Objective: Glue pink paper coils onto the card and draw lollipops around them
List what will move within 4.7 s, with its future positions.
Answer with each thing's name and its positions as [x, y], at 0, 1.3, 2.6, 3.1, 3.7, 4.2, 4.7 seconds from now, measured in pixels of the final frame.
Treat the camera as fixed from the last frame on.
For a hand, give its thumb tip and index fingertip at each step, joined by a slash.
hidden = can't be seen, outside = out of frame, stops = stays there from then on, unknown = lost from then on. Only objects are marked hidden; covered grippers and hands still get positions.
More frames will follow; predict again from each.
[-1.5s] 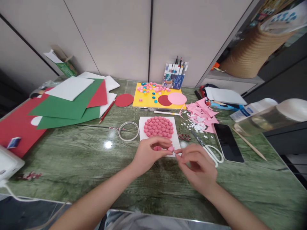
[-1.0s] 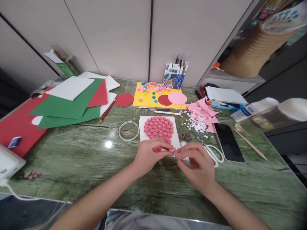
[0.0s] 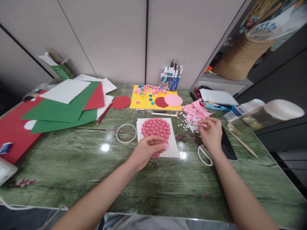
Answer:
pink paper coil: [166, 146] [166, 146] [166, 146] [166, 148] [159, 146] stops
left hand: [167, 146]/[166, 142] [166, 144]/[165, 142] [165, 142]/[165, 141] [164, 145]/[167, 142] [150, 148]/[154, 146] stops
right hand: [200, 125]/[199, 123] [172, 147]/[172, 147] [169, 148]/[169, 146] [169, 150]/[169, 149] [164, 149]/[162, 147] stops

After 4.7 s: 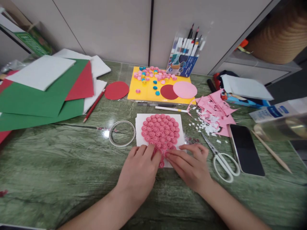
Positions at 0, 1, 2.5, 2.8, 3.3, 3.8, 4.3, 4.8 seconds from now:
left hand: [153, 159]/[159, 155] [161, 159]/[165, 152] [158, 158]/[164, 149] stops
right hand: [171, 158]/[168, 155] [171, 158]/[169, 156] [169, 155]/[168, 154] [175, 156]/[170, 153] [179, 155]/[170, 152] [182, 151]/[174, 149] [169, 155]/[169, 151] [169, 154]/[170, 151]

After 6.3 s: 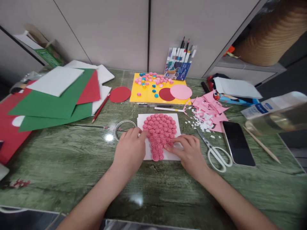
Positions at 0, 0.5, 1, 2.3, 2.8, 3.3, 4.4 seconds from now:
thin white tape roll: [126, 131] [125, 131] [126, 131] [159, 141] [160, 139] [162, 143] [126, 127]
left hand: [141, 139]/[146, 135] [132, 134]/[131, 132] [134, 135]/[133, 135] [168, 156]/[167, 155] [168, 157]/[166, 154] [171, 163]/[170, 161] [142, 138]/[145, 130]
right hand: [183, 149]/[165, 147] [184, 145]/[168, 144] [179, 147]/[166, 148] [180, 152]/[177, 150] [180, 152]/[178, 151] [180, 154]/[180, 156] [133, 80]/[132, 74]

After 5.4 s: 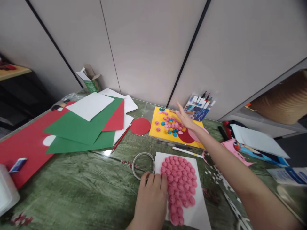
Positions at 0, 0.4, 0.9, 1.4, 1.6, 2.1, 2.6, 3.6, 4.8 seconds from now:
pink paper coil: hidden hidden hidden hidden hidden hidden hidden [171, 126] [202, 223]
left hand: [159, 187]/[165, 176] [158, 185]/[165, 176] [158, 186]/[165, 177] [159, 187]/[165, 177] [158, 186]/[165, 177] [159, 186]/[165, 177] [159, 186]/[165, 178] [157, 187]/[165, 176] [198, 225]/[205, 222]
right hand: [175, 112]/[176, 102] [165, 113]/[164, 104] [184, 116]/[182, 107] unknown

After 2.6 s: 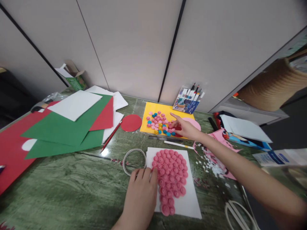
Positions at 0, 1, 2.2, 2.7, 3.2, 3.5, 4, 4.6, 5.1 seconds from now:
pink paper coil: hidden [161, 121] [188, 211] [187, 209] [183, 203] [183, 202] [183, 201] [183, 202] [183, 205]
left hand: [150, 181]/[156, 172] [148, 182]/[156, 170] [184, 214]/[190, 210] [186, 213]/[188, 211] [185, 205]/[182, 195] [183, 205]/[182, 195] [182, 203]/[182, 194] [183, 205]/[183, 196] [187, 213]/[182, 203]
right hand: [174, 131]/[171, 114] [163, 120]/[158, 106] [184, 209]/[191, 169] [188, 207]/[201, 174] [199, 228]/[189, 210] [196, 225]/[188, 210] [195, 219]/[187, 207] [197, 218]/[185, 207] [199, 220]/[185, 210]

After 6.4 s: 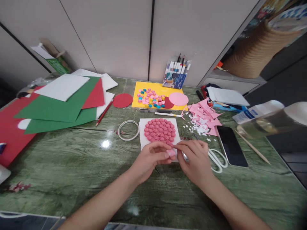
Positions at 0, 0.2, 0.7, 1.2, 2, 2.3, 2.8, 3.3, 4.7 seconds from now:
pink paper coil: [171, 153] [170, 152] [170, 162] [166, 148] [170, 148] [170, 150] [169, 153] [168, 153] [170, 155]
left hand: [172, 155]/[171, 150] [172, 154]/[171, 151] [176, 163]/[173, 152] [169, 149]/[163, 143] [172, 152]/[172, 144] [173, 155]/[174, 147] [173, 155]/[174, 151] [173, 155]/[174, 151] [171, 157]/[176, 154]
right hand: [180, 150]/[175, 147] [181, 149]/[175, 146] [180, 149]/[175, 147] [180, 148]/[176, 147] [182, 149]/[177, 146] [177, 155]/[173, 152] [174, 155]/[171, 154] [175, 155]/[172, 156] [174, 154]/[174, 150]

